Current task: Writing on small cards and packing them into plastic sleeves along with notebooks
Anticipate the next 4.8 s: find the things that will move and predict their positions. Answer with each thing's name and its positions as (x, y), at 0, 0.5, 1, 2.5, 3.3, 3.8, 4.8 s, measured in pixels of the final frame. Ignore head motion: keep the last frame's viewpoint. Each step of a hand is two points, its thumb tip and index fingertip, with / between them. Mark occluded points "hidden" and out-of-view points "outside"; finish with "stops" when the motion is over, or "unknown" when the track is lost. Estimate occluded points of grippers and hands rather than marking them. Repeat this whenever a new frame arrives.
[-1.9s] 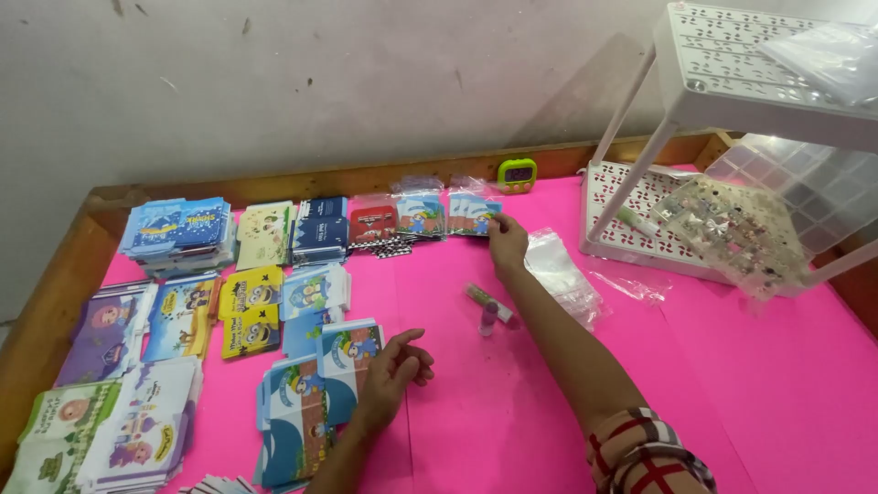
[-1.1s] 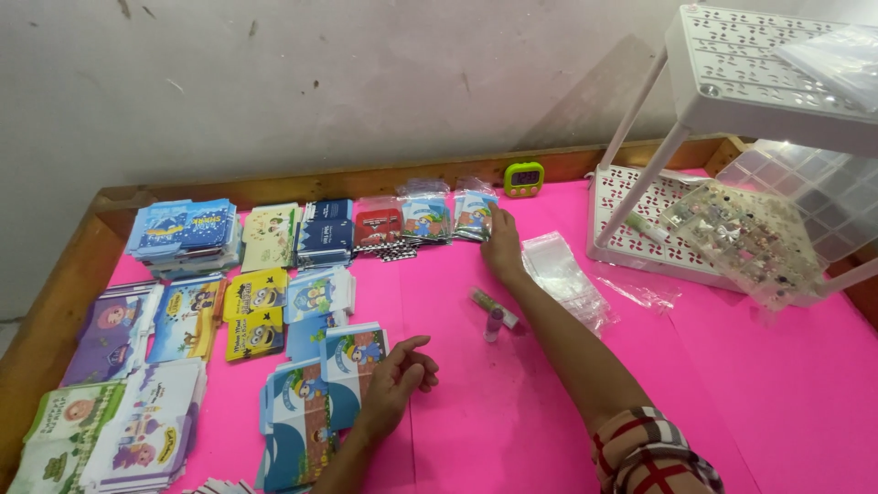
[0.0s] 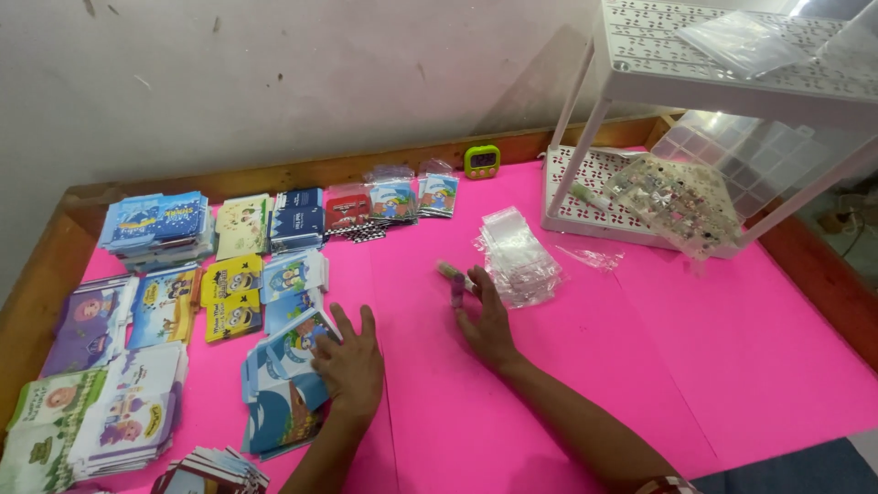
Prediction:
blue cartoon card with white back and flaps: (313, 355) (346, 343) (348, 347) (396, 317) (404, 320) stops
purple and white glue stick: (458, 291) (459, 295) (459, 300) (451, 309) (422, 345) (417, 351) (444, 327)
left hand: (357, 347)/(360, 310) (389, 357)/(395, 325) (338, 336)/(310, 295) (413, 358)/(414, 354) (394, 345)/(408, 329) (394, 346)/(408, 334) (395, 347)/(409, 339)
right hand: (455, 310)/(474, 268) (452, 295)/(463, 271) (452, 307)/(463, 275) (448, 312)/(460, 286) (425, 357)/(423, 328) (421, 363)/(414, 339) (444, 336)/(443, 314)

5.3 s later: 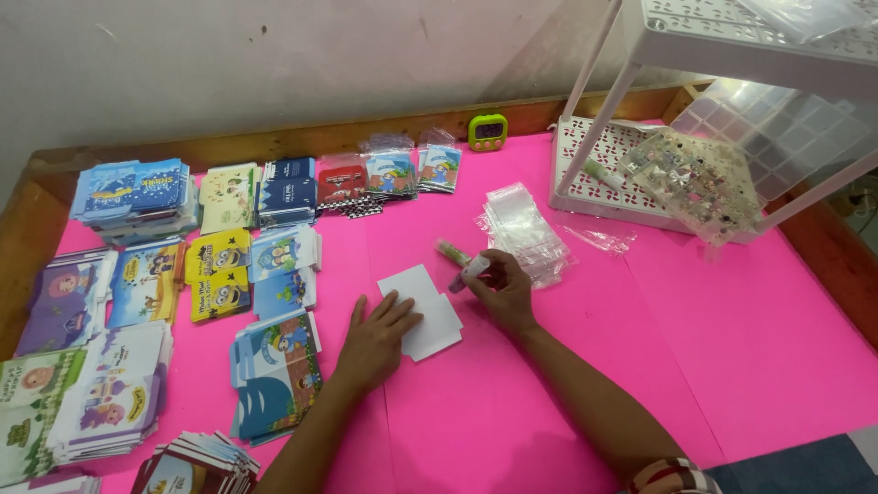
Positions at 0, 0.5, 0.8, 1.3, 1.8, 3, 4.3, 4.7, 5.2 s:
purple and white glue stick: (469, 273) (453, 286) (451, 292) (460, 306) (462, 319) (484, 273) (480, 281) stops
left hand: (394, 329)/(419, 316) (397, 330)/(422, 321) (397, 330)/(421, 321) (398, 329)/(420, 320) (397, 330)/(420, 321) (426, 337)/(431, 325) (437, 374)/(443, 335) stops
right hand: (456, 278)/(475, 251) (449, 297)/(453, 269) (448, 303)/(450, 276) (452, 317)/(457, 291) (457, 327)/(459, 302) (477, 289)/(479, 266) (484, 311)/(480, 306) (475, 324)/(461, 317) (467, 329)/(459, 303)

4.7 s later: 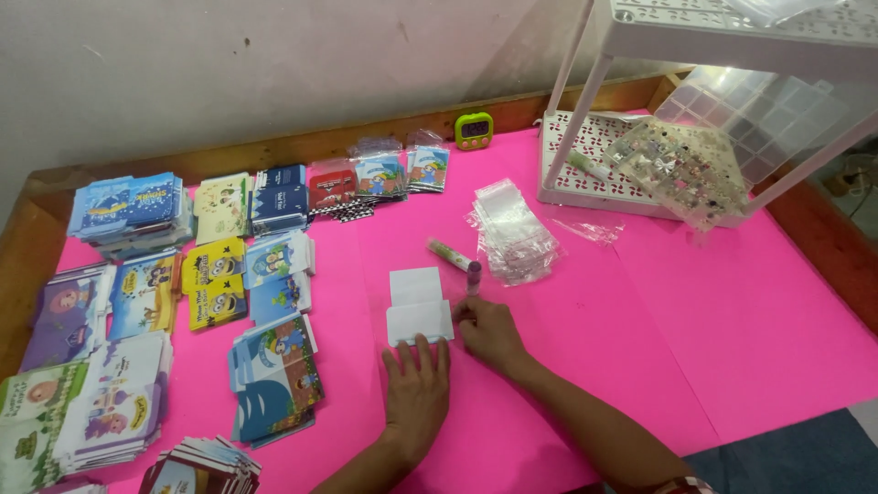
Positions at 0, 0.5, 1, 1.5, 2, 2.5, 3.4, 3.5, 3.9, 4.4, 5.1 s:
left hand: (435, 376)/(435, 337) (434, 375)/(432, 336) (434, 371)/(430, 334) (432, 375)/(426, 338) (435, 373)/(431, 334) (436, 374)/(426, 342) (405, 363)/(399, 370) (397, 363)/(396, 364) (378, 308)/(373, 284) (384, 308)/(378, 291) (398, 309)/(385, 277)
right hand: (469, 324)/(455, 318) (462, 329)/(453, 304) (462, 339)/(451, 307) (453, 332)/(445, 315) (451, 334)/(445, 327) (449, 334)/(443, 321) (446, 336)/(446, 322) (442, 333)/(451, 327) (444, 334)/(448, 329) (444, 329)/(447, 334) (444, 330)/(445, 325)

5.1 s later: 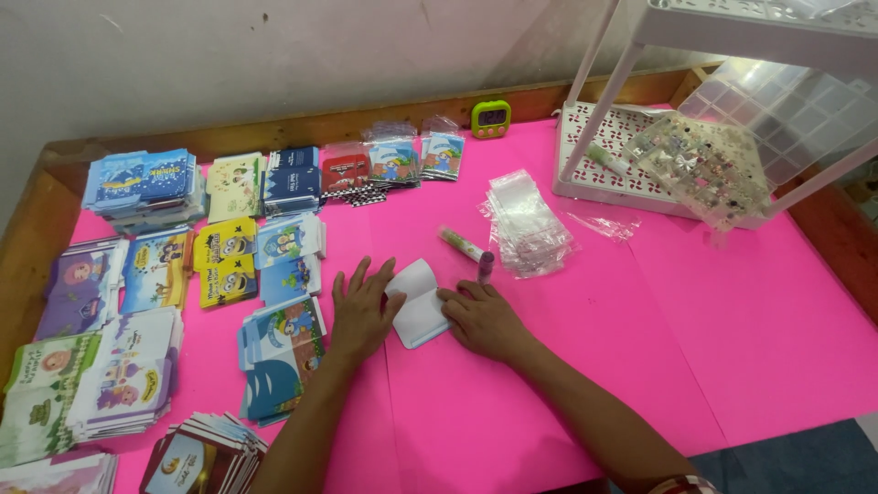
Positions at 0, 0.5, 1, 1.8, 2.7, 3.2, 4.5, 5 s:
blue cartoon card with white back and flaps: (417, 302) (424, 315) (426, 316) (426, 318) (426, 324) (429, 324) (424, 319) (434, 318)
left hand: (404, 293)/(392, 260) (399, 310)/(402, 273) (395, 327)/(414, 318) (396, 321)/(411, 318) (409, 311)/(420, 301) (437, 324)/(428, 296) (412, 322)/(394, 305) (417, 313)/(411, 310)
right hand: (450, 316)/(451, 310) (450, 317)/(451, 312) (452, 316)/(457, 306) (451, 321)/(443, 320) (455, 328)/(428, 300) (454, 329)/(433, 305) (440, 327)/(432, 303) (444, 321)/(448, 276)

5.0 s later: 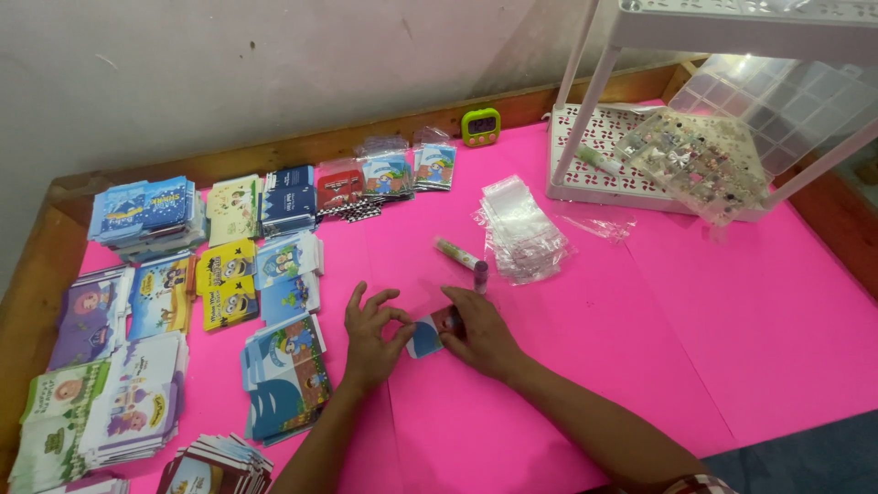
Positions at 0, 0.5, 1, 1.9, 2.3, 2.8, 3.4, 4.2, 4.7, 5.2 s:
blue cartoon card with white back and flaps: (432, 332) (430, 312) (425, 314) (428, 318) (429, 318) (429, 318) (429, 319) (429, 317) (423, 312) (438, 322)
clear plastic sleeve: hidden hidden hidden hidden hidden (522, 235) (519, 239) (492, 295) (435, 378) (437, 394)
left hand: (414, 327)/(409, 325) (420, 329)/(408, 295) (413, 328)/(424, 320) (416, 332)/(427, 325) (415, 332)/(428, 325) (416, 332)/(429, 325) (417, 333)/(428, 326) (417, 333)/(430, 326) (415, 330)/(426, 326) (430, 337)/(433, 347)
right hand: (443, 334)/(444, 289) (444, 326)/(437, 332) (508, 262)/(512, 242) (517, 263)/(516, 258) (517, 263)/(519, 254) (517, 258)/(518, 259) (531, 249)/(528, 260) (478, 310)/(476, 301) (444, 364)/(426, 334) (440, 372)/(423, 317)

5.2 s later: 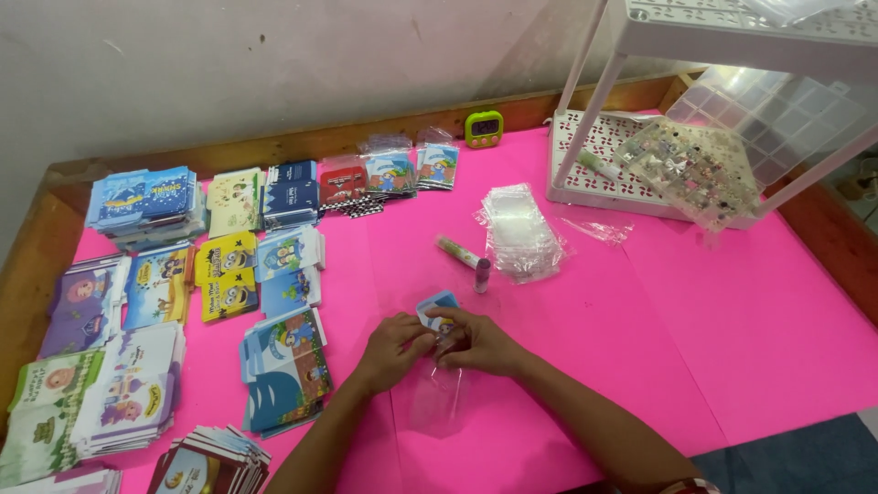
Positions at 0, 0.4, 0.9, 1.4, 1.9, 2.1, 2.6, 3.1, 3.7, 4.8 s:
blue cartoon card with white back and flaps: (440, 317) (430, 310) (408, 290) (418, 301) (419, 323) (419, 327) (427, 331) (433, 333) (441, 331) (440, 320)
clear plastic sleeve: (438, 388) (435, 371) (439, 359) (438, 362) (456, 364) (457, 365) (455, 362) (453, 347) (448, 342) (440, 331)
left hand: (432, 332)/(435, 342) (424, 326)/(426, 336) (402, 311)/(414, 301) (402, 320)/(388, 274) (398, 307)/(401, 287) (400, 311)/(405, 293) (409, 320)/(417, 300) (401, 318)/(419, 297) (405, 311)/(417, 299) (407, 312)/(409, 300)
right hand: (441, 367)/(425, 312) (448, 330)/(437, 293) (444, 331)/(442, 313) (442, 335)/(440, 323) (443, 334)/(441, 327) (445, 334)/(443, 326) (446, 327)/(446, 316) (450, 345)/(437, 316) (447, 343)/(442, 326) (452, 343)/(444, 322)

